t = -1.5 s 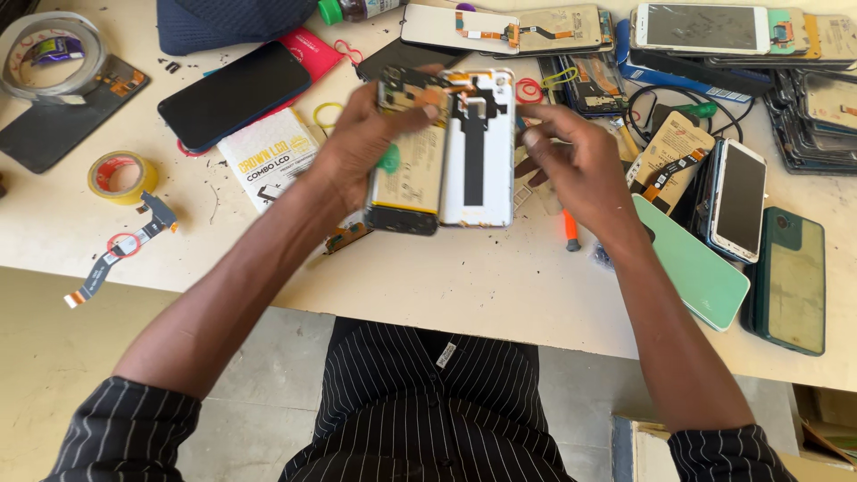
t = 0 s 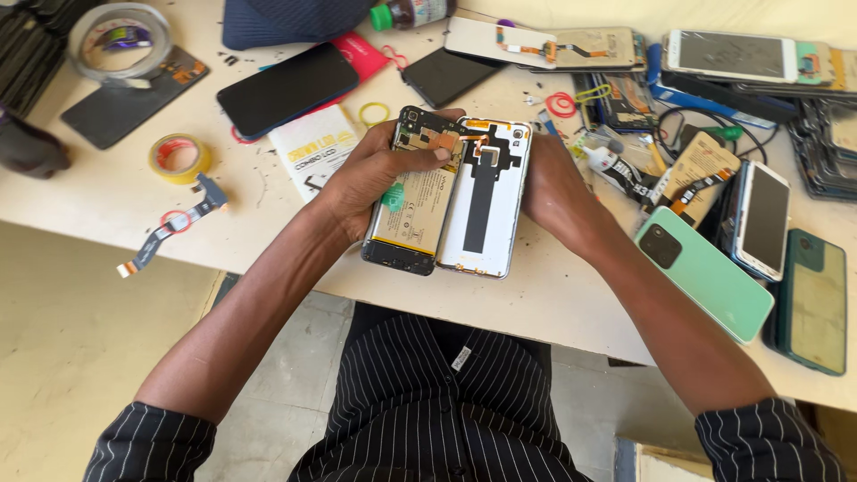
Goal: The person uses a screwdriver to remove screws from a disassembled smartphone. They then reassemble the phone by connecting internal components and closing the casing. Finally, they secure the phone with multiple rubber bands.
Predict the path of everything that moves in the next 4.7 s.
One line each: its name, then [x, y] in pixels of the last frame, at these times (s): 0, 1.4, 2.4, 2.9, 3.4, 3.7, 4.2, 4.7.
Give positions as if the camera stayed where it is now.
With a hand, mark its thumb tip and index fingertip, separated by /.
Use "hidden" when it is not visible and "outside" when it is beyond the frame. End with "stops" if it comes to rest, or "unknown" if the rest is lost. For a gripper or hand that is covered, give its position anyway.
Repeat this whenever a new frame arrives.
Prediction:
smartphone body with battery and black screen: [415, 191] [519, 192] [515, 199] [505, 197] [491, 194] stops
blue phone back cover with white inside: [487, 198] [577, 189] [574, 200] [569, 199] [547, 201] stops
orange-handled screwdriver: hidden hidden hidden hidden [606, 230] [658, 154] [600, 156] [591, 160]
left hand: [446, 158]/[460, 121] [547, 156]/[545, 126] [545, 162]/[541, 139] [532, 163]/[528, 151] [518, 160]/[510, 156] [520, 162]/[511, 158] [522, 162]/[522, 143] [518, 163]/[505, 154]
right hand: [505, 170]/[505, 155] [557, 171]/[566, 166] [549, 181]/[561, 160] [573, 162]/[581, 149] [590, 227]/[609, 197] [624, 156]/[630, 131] [602, 160]/[591, 148] [594, 166]/[578, 154]

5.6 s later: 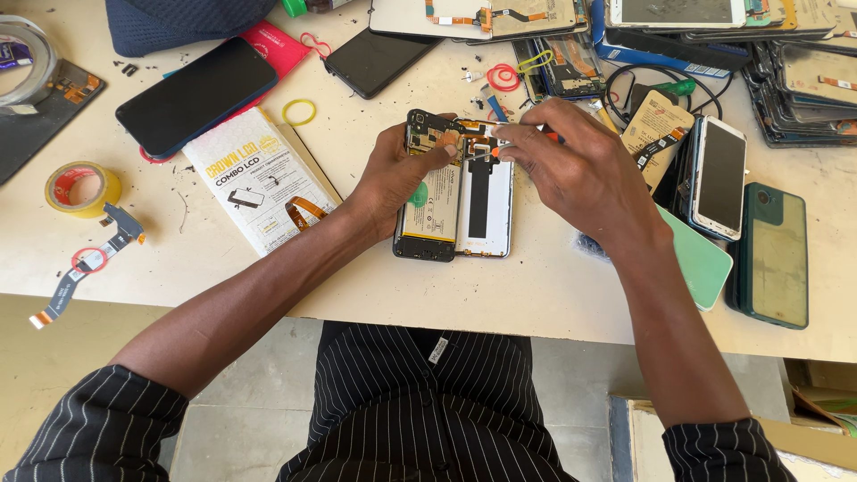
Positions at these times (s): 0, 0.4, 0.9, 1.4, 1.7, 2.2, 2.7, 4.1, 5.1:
smartphone body with battery and black screen: [430, 186] [430, 188] [429, 190] [430, 192] [428, 192] [429, 193] [423, 192] [217, 191] [358, 190]
blue phone back cover with white inside: [486, 190] [486, 191] [487, 193] [486, 195] [486, 195] [485, 197] [480, 195] [308, 197] [420, 220]
orange-handled screwdriver: [513, 147] [512, 140] [518, 142] [518, 144] [521, 142] [523, 147] [518, 149] [446, 66] [514, 135]
left hand: [454, 149]/[450, 135] [455, 150]/[452, 137] [456, 152]/[455, 132] [454, 153]/[452, 139] [456, 153]/[455, 134] [456, 157]/[454, 131] [448, 154]/[450, 126] [243, 144]/[228, 119] [409, 171]/[390, 141]
right hand: [508, 154]/[500, 130] [499, 153]/[488, 113] [504, 134]/[492, 104] [507, 156]/[491, 102] [505, 151]/[490, 98] [500, 144]/[494, 92] [504, 151]/[497, 132] [441, 103]/[435, 92] [513, 160]/[490, 146]

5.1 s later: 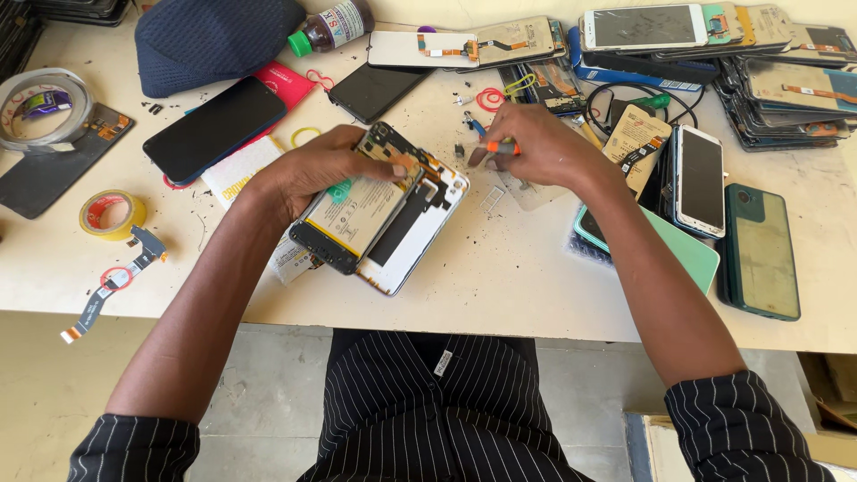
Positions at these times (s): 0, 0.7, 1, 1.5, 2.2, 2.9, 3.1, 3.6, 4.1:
smartphone body with battery and black screen: [356, 199] [323, 155] [277, 136] [171, 171] [235, 207] [352, 200] [370, 205] [468, 236] [486, 244]
blue phone back cover with white inside: [414, 225] [381, 164] [344, 145] [246, 182] [300, 237] [404, 232] [426, 228] [528, 238] [540, 249]
orange-handled screwdriver: [497, 146] [485, 139] [473, 146] [369, 141] [461, 96] [537, 109] [552, 93] [512, 138] [512, 136]
left hand: [400, 178]/[384, 156] [350, 115]/[334, 111] [302, 93]/[288, 82] [203, 131]/[189, 116] [292, 184]/[293, 173] [402, 182]/[392, 158] [415, 179]/[399, 156] [494, 190]/[493, 186] [490, 201]/[484, 193]
right hand: [498, 169]/[475, 157] [482, 161]/[461, 150] [468, 184]/[459, 167] [380, 163]/[355, 149] [442, 130]/[442, 115] [541, 137]/[529, 121] [534, 120]/[527, 101] [488, 161]/[482, 158] [493, 162]/[484, 150]

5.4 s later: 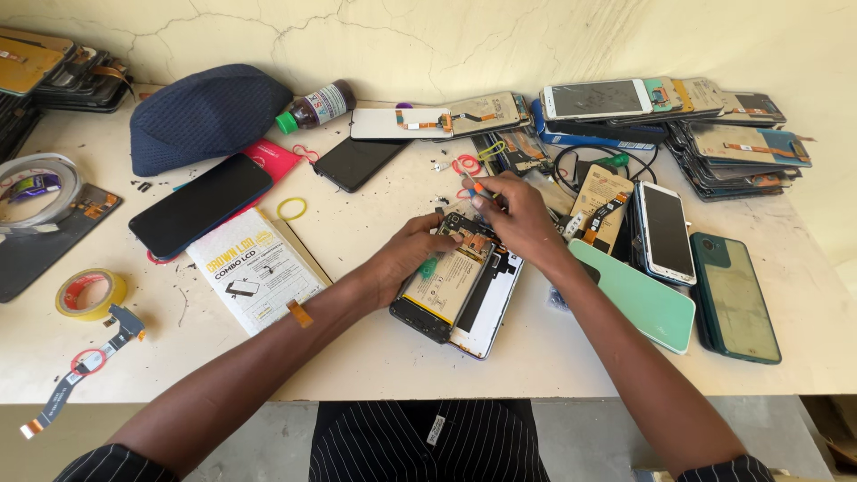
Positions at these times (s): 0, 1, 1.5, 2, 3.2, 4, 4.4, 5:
smartphone body with battery and black screen: [445, 278] [440, 308] [440, 312] [442, 316] [425, 244] [423, 226] [426, 236] [426, 237]
blue phone back cover with white inside: [489, 300] [482, 339] [478, 346] [482, 349] [475, 245] [461, 202] [441, 198] [434, 198]
orange-handled screwdriver: [481, 190] [492, 183] [501, 177] [510, 203] [503, 231] stops
left hand: [461, 240]/[442, 221] [469, 273]/[466, 255] [477, 284]/[487, 274] [473, 284]/[467, 261] [423, 207]/[430, 197] [399, 192]/[402, 164] [404, 197]/[406, 170] [379, 192]/[406, 174]
right hand: [473, 202]/[468, 184] [490, 195]/[487, 180] [502, 186]/[494, 170] [499, 212]/[504, 192] [499, 194]/[494, 188] [475, 200]/[459, 182] [454, 219]/[448, 180] [453, 225]/[443, 185]

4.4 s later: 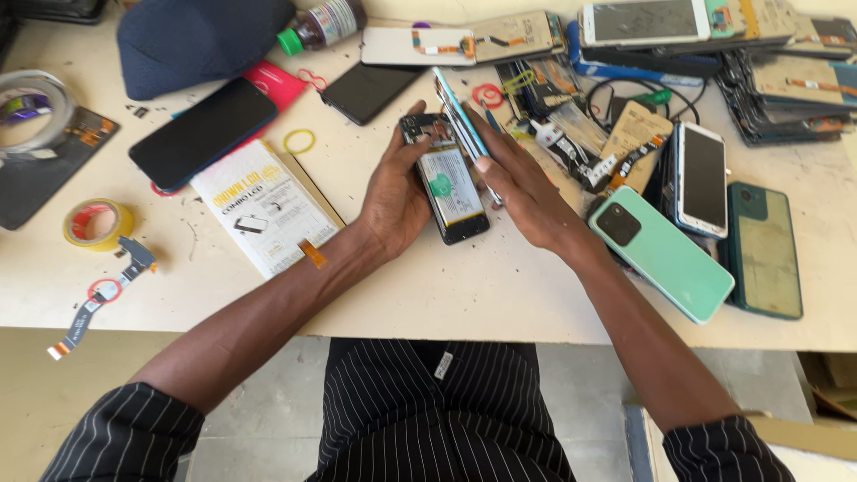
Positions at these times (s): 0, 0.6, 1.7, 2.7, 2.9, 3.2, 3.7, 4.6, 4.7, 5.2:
smartphone body with battery and black screen: [446, 179] [445, 180] [432, 162] [476, 172] [477, 174] [480, 178] [479, 165] [479, 144] [478, 147] [467, 160]
blue phone back cover with white inside: [466, 135] [459, 135] [442, 157] [477, 159] [478, 160] [480, 161] [481, 154] [479, 135] [479, 138] [468, 152]
left hand: [424, 133]/[426, 99] [394, 126]/[425, 104] [413, 125]/[421, 94] [442, 167]/[454, 148] [442, 168]/[451, 153] [449, 168]/[454, 151] [461, 172]/[461, 157] [468, 161]/[458, 146] [468, 164]/[457, 148] [466, 167]/[457, 155]
right hand: [481, 161]/[475, 113] [480, 169]/[469, 120] [446, 197]/[446, 136] [494, 179]/[499, 150] [495, 176]/[501, 154] [505, 170]/[505, 159] [507, 157]/[517, 134] [528, 135]/[538, 112] [525, 134]/[532, 118] [485, 154]/[497, 128]

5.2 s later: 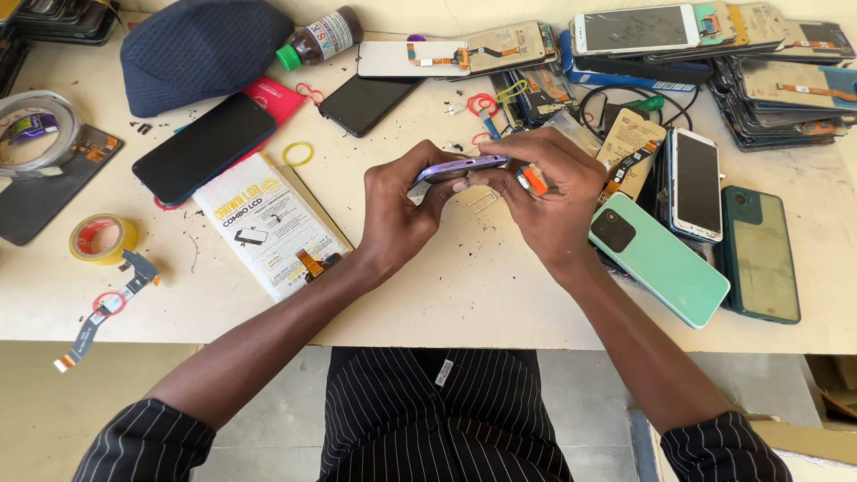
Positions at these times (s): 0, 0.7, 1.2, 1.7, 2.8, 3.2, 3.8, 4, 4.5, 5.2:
smartphone body with battery and black screen: [461, 173] [450, 177] [459, 182] [466, 177] [460, 168] [457, 168] [469, 152] [465, 154] [473, 154] [465, 176]
blue phone back cover with white inside: [461, 165] [442, 154] [449, 168] [466, 163] [460, 156] [457, 155] [465, 130] [461, 131] hidden hidden
left hand: [460, 179]/[450, 167] [462, 185]/[455, 161] [457, 177]/[457, 165] [437, 158]/[431, 154] [427, 154]/[420, 147] [424, 151]/[417, 145] [446, 159]/[429, 154] [447, 161]/[427, 159] [467, 178]/[458, 175] [470, 186]/[462, 174]
right hand: [478, 166]/[488, 142] [472, 175]/[483, 150] [480, 177]/[478, 161] [491, 177]/[498, 166] [489, 180]/[507, 163] [488, 177]/[507, 160] [525, 150]/[540, 132] [517, 160]/[525, 149] [496, 159]/[518, 125] [487, 171]/[491, 171]

